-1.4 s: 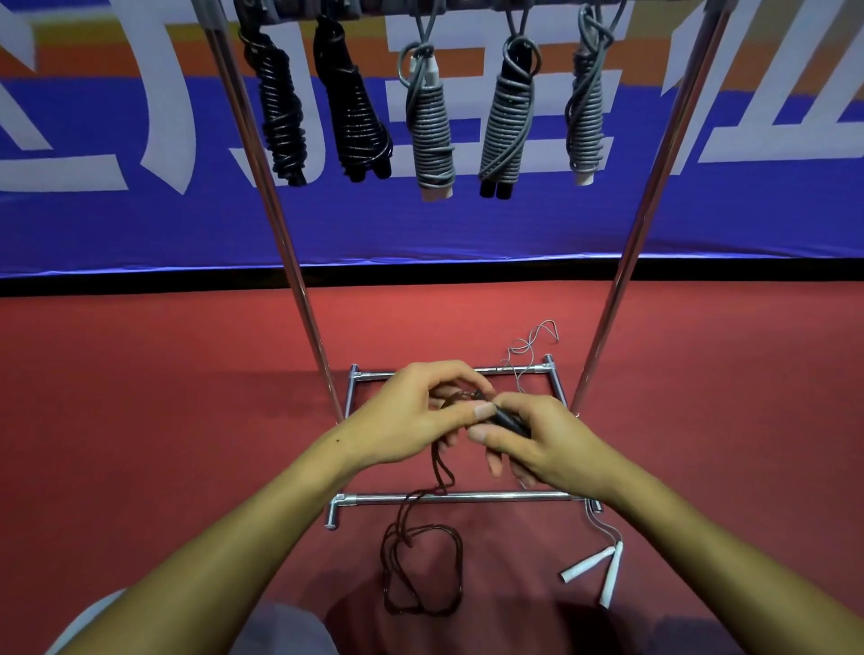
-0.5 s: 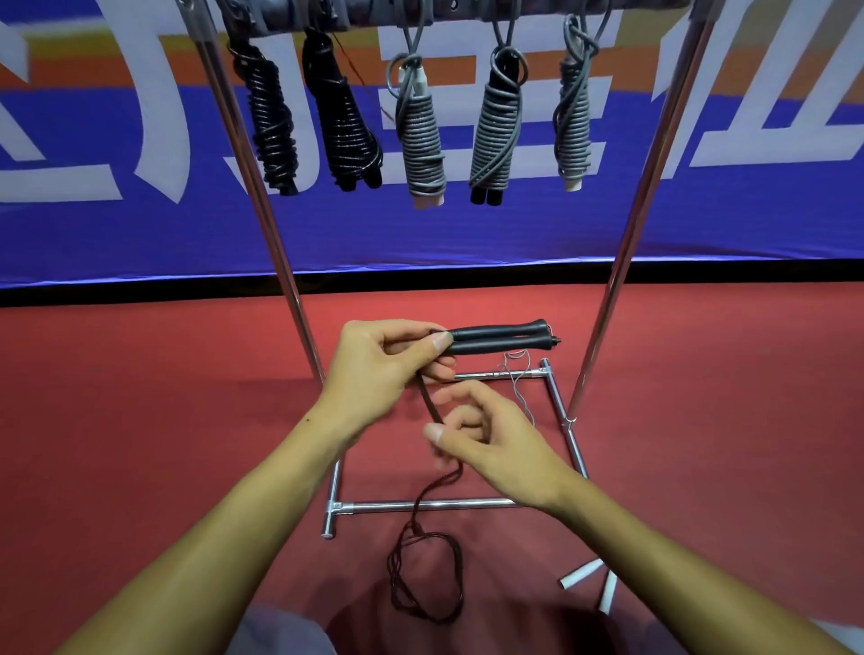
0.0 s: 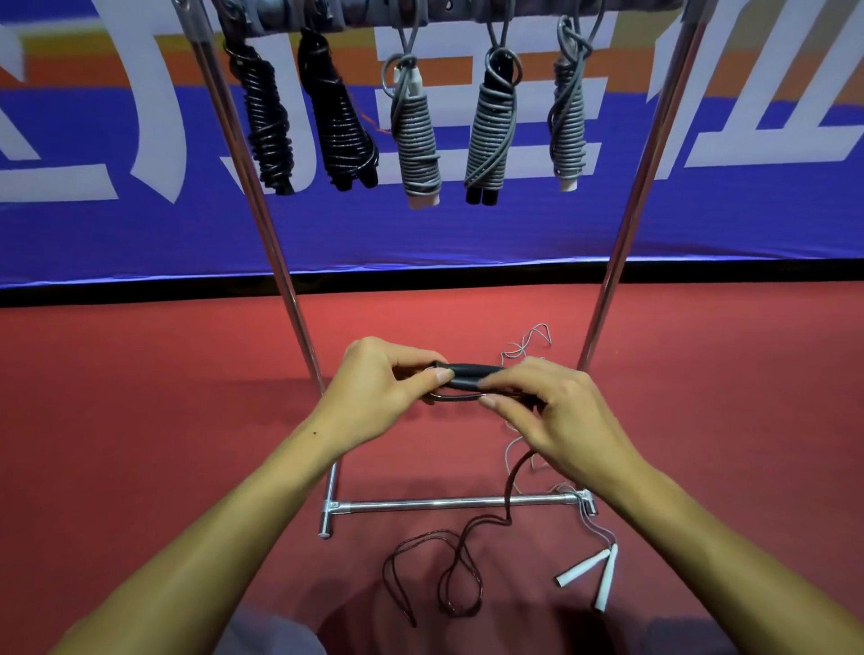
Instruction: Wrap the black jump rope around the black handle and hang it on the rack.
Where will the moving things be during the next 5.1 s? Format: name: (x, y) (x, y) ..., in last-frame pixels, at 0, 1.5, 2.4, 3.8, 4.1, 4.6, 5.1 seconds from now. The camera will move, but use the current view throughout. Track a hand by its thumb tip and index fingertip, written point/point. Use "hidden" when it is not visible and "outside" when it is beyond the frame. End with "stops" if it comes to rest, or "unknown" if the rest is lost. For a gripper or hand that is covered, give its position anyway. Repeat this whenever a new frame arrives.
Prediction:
black jump rope with black handles: (473, 378) (486, 362) (516, 372) (467, 365) (475, 378) (481, 393) (498, 447)
left hand: (443, 371)/(450, 375) (443, 349)/(458, 358) (479, 377)/(479, 362) (449, 366)/(455, 345) (456, 377)/(467, 363) (460, 393)/(479, 382) (471, 430)/(486, 419)
right hand: (487, 399)/(483, 387) (485, 397)/(468, 371) (506, 363)/(492, 386) (470, 409)/(478, 434) (481, 419)/(487, 398) (487, 405)/(482, 398) (492, 433)/(503, 423)

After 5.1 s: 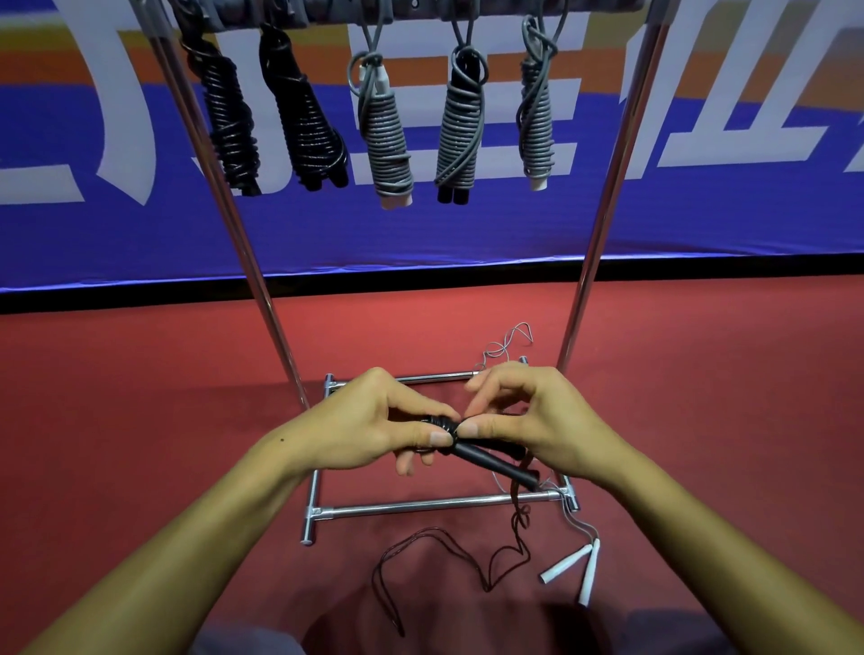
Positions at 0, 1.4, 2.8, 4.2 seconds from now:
black jump rope with black handles: (473, 448) (480, 457) (483, 385) (462, 372)
left hand: (445, 432)/(461, 420) (443, 436)/(417, 419) (447, 377)/(414, 374) (440, 389)/(452, 369)
right hand: (466, 434)/(478, 423) (466, 422)/(470, 424) (460, 394)/(450, 403) (459, 411)/(460, 413)

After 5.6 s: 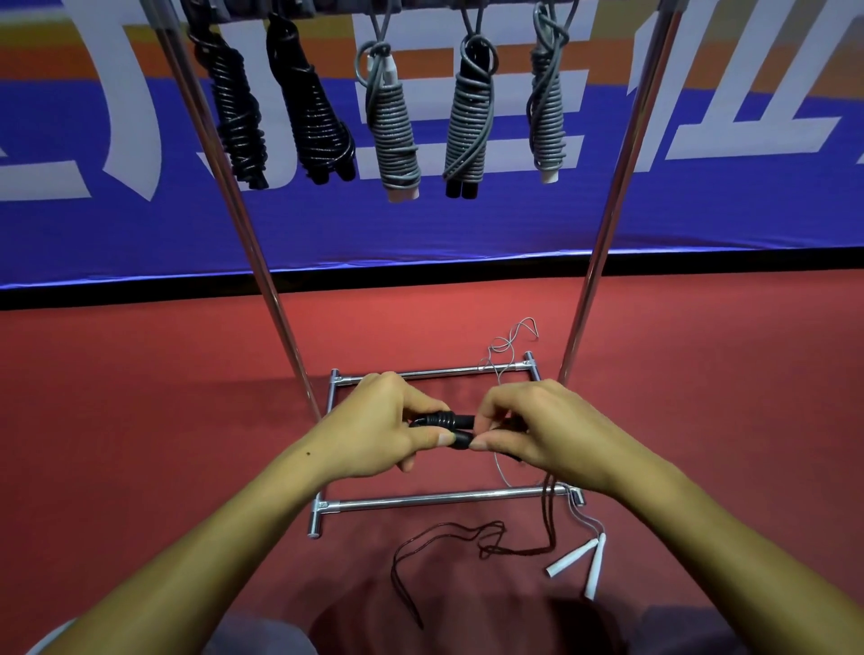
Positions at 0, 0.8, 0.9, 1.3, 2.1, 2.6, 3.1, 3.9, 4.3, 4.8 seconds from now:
black jump rope with black handles: (463, 429) (491, 472) (492, 463) (495, 409) (474, 374) (478, 374) (478, 369) (457, 358) (460, 361) (460, 386)
left hand: (452, 432)/(461, 428) (455, 467)/(478, 446) (454, 456)/(477, 432) (454, 413)/(463, 391) (458, 393)/(453, 355) (464, 401)/(470, 348) (463, 393)/(477, 363) (442, 376)/(454, 352) (445, 377)/(457, 357) (447, 398)/(465, 386)
right hand: (472, 445)/(481, 433) (480, 446)/(484, 435) (484, 428)/(487, 427) (481, 384)/(489, 399) (477, 373)/(480, 417) (473, 376)/(486, 419) (486, 368)/(486, 352) (478, 395)/(476, 391) (481, 398)/(474, 411) (473, 409)/(474, 403)

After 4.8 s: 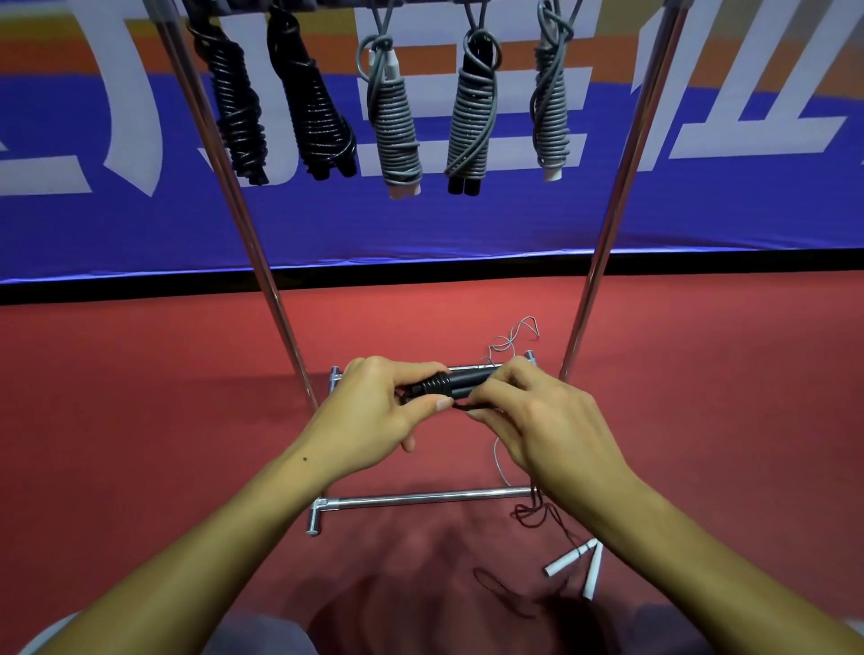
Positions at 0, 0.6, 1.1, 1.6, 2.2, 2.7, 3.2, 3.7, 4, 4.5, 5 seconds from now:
black jump rope with black handles: (460, 385) (459, 442) (473, 454) (482, 479) (495, 411) (480, 368) (474, 365) (468, 359) (462, 365) (459, 366) (450, 377)
left hand: (447, 397)/(466, 385) (447, 449)/(457, 447) (457, 456)/(454, 436) (454, 477)/(456, 456) (457, 422)/(461, 397) (449, 386)/(447, 366) (449, 398)/(463, 346) (446, 385)/(463, 349) (447, 386)/(458, 351) (443, 386)/(456, 348) (443, 392)/(450, 347)
right hand: (473, 408)/(475, 402) (463, 454)/(487, 432) (484, 445)/(490, 447) (484, 456)/(491, 446) (490, 397)/(494, 400) (474, 395)/(464, 377) (469, 385)/(481, 426) (472, 381)/(466, 403) (479, 396)/(478, 399) (481, 397)/(470, 406) (473, 409)/(480, 412)

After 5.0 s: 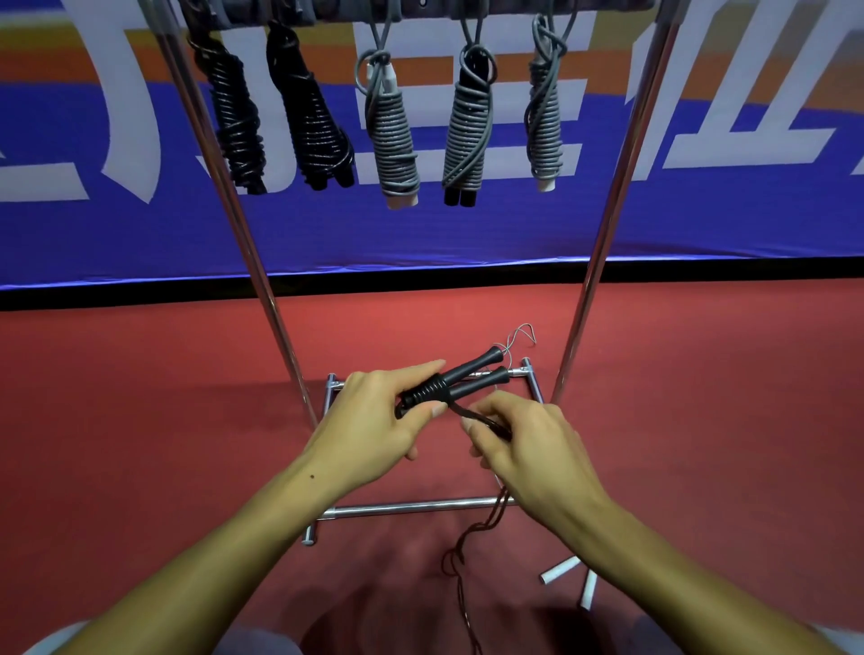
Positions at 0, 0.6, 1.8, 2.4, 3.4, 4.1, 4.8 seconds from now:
black jump rope with black handles: (447, 386) (454, 417) (460, 516) (471, 489) (467, 382) (465, 379) (430, 363)
left hand: (439, 401)/(447, 356) (443, 430)/(444, 409) (433, 502)/(459, 486) (433, 487)/(448, 459) (438, 400)/(438, 376) (447, 411)/(462, 355) (419, 383)/(429, 341)
right hand: (469, 418)/(476, 421) (471, 433)/(483, 419) (464, 507)/(476, 487) (472, 461)/(475, 459) (466, 405)/(458, 403) (465, 390)/(461, 406) (473, 402)/(468, 418)

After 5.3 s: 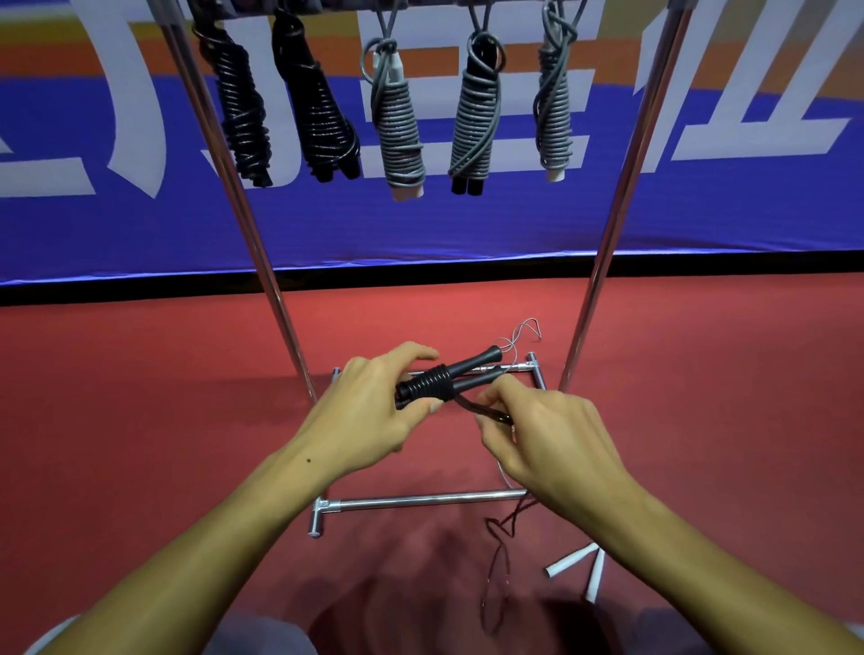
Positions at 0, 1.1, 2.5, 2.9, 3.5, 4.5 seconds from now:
black jump rope with black handles: (447, 381) (478, 471) (475, 370) (471, 374) (449, 356) (457, 397)
left hand: (437, 398)/(442, 355) (450, 481)/(472, 451) (446, 400)/(454, 359) (450, 406)/(469, 337) (430, 377)/(444, 323) (439, 411)/(467, 363)
right hand: (484, 421)/(483, 405) (491, 461)/(494, 451) (488, 375)/(478, 395) (479, 377)/(494, 426) (480, 396)/(481, 400) (480, 404)/(482, 399)

